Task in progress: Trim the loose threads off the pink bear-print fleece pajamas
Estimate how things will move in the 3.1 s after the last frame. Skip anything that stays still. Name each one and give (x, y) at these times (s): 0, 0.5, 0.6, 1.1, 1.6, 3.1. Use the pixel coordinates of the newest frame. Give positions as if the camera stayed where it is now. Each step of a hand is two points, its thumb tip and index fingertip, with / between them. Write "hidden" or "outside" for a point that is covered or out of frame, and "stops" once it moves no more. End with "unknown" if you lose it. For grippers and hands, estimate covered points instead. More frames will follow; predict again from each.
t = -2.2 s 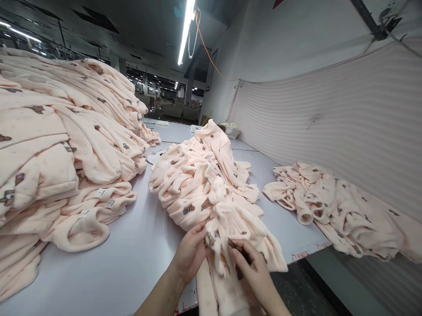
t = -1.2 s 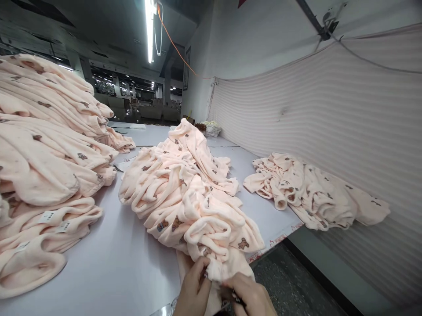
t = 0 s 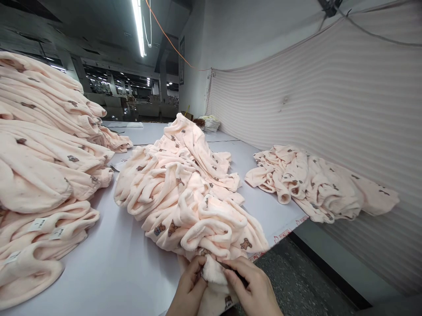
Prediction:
black thread snips: (234, 273) (224, 274) (225, 275) (239, 249) (214, 265) (186, 288)
bundle of pink bear-print pajamas: (187, 209) (186, 209) (184, 208) (182, 207) (181, 209) (174, 218)
left hand: (211, 273)/(213, 269) (212, 274)/(214, 265) (212, 271)/(213, 262) (202, 256)/(208, 266) (196, 253)/(205, 250) (170, 288)/(180, 281)
right hand: (227, 271)/(219, 263) (218, 281)/(216, 258) (223, 274)/(215, 266) (231, 244)/(227, 248) (212, 269)/(206, 259) (186, 289)/(180, 286)

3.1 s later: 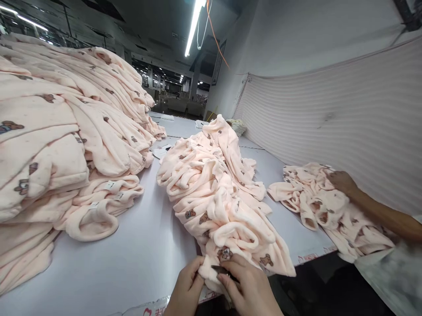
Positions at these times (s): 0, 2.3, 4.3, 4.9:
black thread snips: (224, 272) (201, 267) outside (228, 287)
bundle of pink bear-print pajamas: (214, 209) (169, 195) (256, 229) (250, 225)
left hand: (210, 267)/(217, 265) (181, 237)/(200, 231) (210, 270)/(205, 248) (209, 271)/(210, 258)
right hand: (225, 272)/(218, 268) (194, 271)/(195, 261) outside/(229, 305) (221, 299)/(219, 276)

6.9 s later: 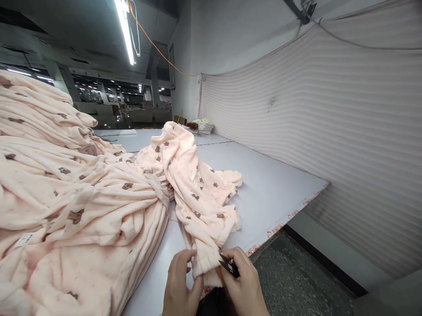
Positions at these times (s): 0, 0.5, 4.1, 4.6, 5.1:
black thread snips: (229, 265) (224, 268) (214, 237) (194, 272) (227, 225)
pink bear-print fleece pajama pants: (196, 193) (192, 193) (180, 189) (183, 189) (193, 185)
left hand: (202, 270)/(198, 255) (201, 262)/(208, 262) unknown
right hand: (224, 264)/(221, 264) (217, 270)/(211, 254) (214, 243)/(207, 233) (202, 274)/(188, 253) (218, 222)/(216, 232)

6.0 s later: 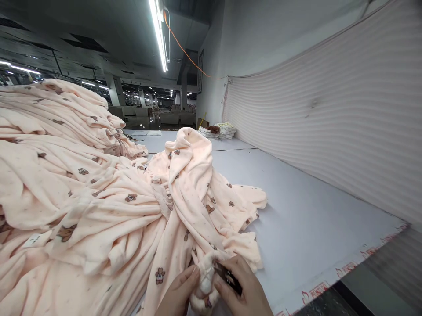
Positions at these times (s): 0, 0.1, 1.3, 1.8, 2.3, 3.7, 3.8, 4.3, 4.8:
black thread snips: (228, 276) (219, 278) (235, 270) (243, 280) (261, 271) (239, 272) (238, 275) (247, 276) (260, 240)
left hand: (205, 265)/(212, 277) (205, 266)/(212, 278) (202, 286)/(205, 289) (218, 285)/(213, 258) (217, 275)/(221, 267) (228, 261)/(232, 263) (229, 262)/(233, 264) unknown
right hand: (218, 278)/(214, 267) (220, 282)/(213, 263) (241, 279)/(229, 264) (235, 274)/(233, 280) (254, 267)/(252, 265) (237, 277)/(232, 265) (237, 279)/(232, 265) (243, 275)/(237, 271) (255, 238)/(255, 243)

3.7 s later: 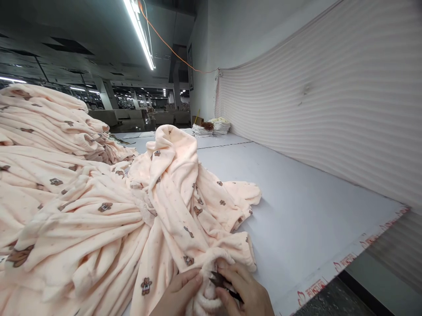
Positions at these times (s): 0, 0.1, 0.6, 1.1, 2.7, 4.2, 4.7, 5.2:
black thread snips: (223, 283) (223, 285) (232, 286) (251, 241) (240, 215) (239, 221) (243, 218) (255, 216)
pink bear-print fleece pajama pants: (188, 205) (188, 204) (187, 205) (186, 202) (182, 193) (183, 185) (180, 189) (184, 187)
right hand: (221, 288)/(215, 275) (221, 290)/(215, 274) (228, 285)/(221, 281) (245, 240)/(245, 244) (241, 216)/(236, 215) (238, 219)/(233, 220) (248, 221)/(242, 217) (250, 211)/(249, 217)

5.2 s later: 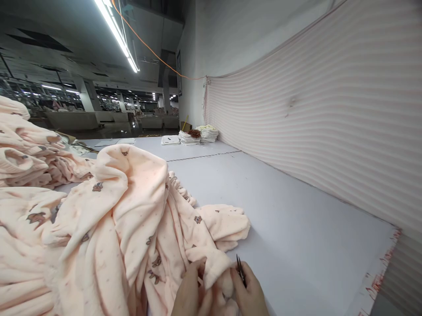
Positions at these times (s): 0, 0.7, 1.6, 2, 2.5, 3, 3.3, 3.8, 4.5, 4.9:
black thread snips: (241, 271) (230, 279) (235, 243) (244, 242) (244, 270) (253, 277) (243, 289) (224, 310) outside (264, 269)
pink bear-print fleece pajama pants: (142, 231) (142, 231) (133, 231) (132, 230) (136, 230) (136, 237) (136, 245) (131, 251) (132, 249) (136, 243)
left hand: (212, 285)/(210, 268) (205, 271)/(215, 270) unknown
right hand: (234, 264)/(232, 270) (223, 277)/(220, 269) (238, 244)/(235, 229) (239, 239)/(240, 235) (241, 271)/(239, 253) (241, 273)/(237, 275) (233, 280)/(235, 279) (224, 315)/(218, 293) outside/(212, 304) (254, 270)/(257, 264)

